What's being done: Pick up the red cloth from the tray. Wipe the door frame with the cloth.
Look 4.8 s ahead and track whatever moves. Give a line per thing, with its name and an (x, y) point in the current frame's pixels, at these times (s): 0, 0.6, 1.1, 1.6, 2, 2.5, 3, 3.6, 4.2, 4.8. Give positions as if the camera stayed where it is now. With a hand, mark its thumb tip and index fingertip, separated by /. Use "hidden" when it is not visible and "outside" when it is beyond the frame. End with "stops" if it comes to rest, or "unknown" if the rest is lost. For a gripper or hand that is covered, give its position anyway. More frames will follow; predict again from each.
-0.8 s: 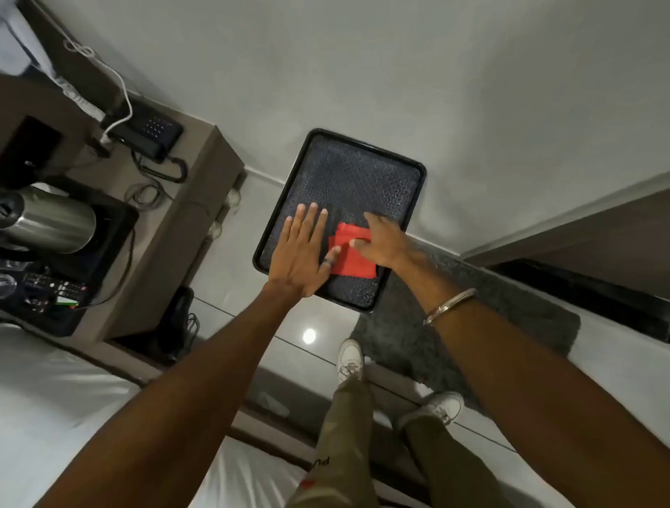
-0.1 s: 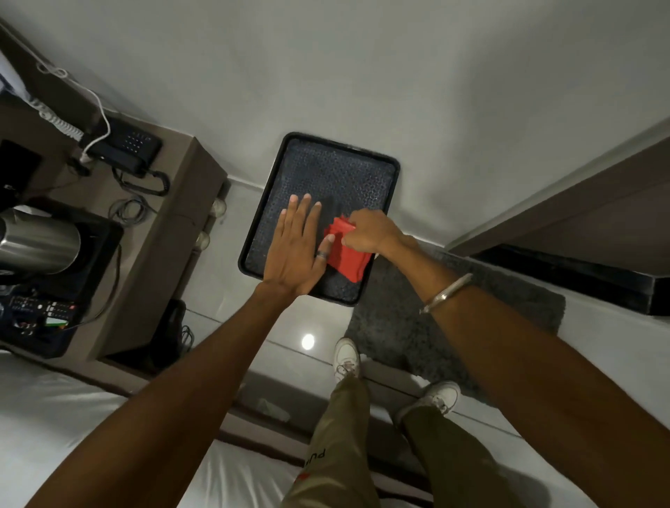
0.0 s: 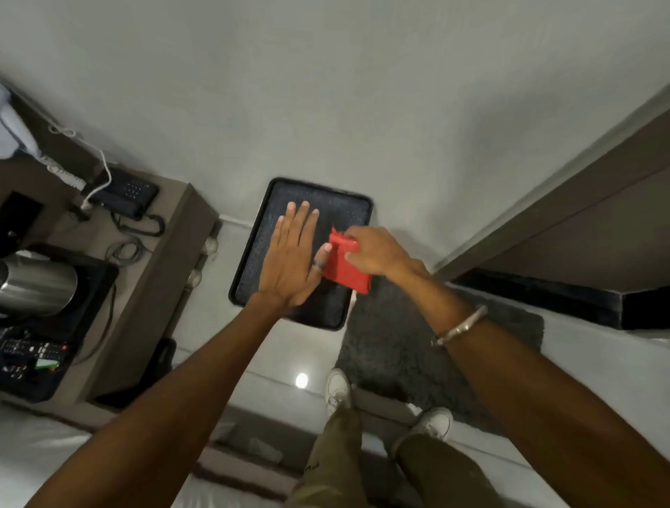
red cloth: (347, 261) outside hidden hidden hidden hidden hidden hidden hidden hidden
right hand: (349, 254)/(345, 248) outside unknown

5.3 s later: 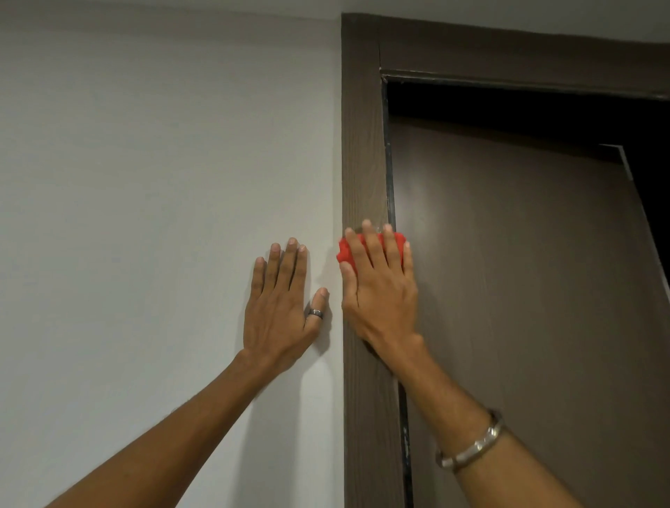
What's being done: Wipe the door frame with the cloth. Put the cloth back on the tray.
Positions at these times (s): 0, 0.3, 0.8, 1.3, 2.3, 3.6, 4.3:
red cloth: (372, 253) (380, 216) (370, 174) (367, 175) (371, 216) outside hidden
left hand: (318, 292)/(296, 247) (314, 294)/(294, 250) (317, 292)/(296, 248) (316, 294)/(294, 250) (313, 341)/(297, 296) outside unknown
right hand: (345, 259)/(354, 224) (355, 224)/(371, 196) (345, 178)/(355, 152) (341, 186)/(352, 162) (342, 224)/(352, 196) outside unknown

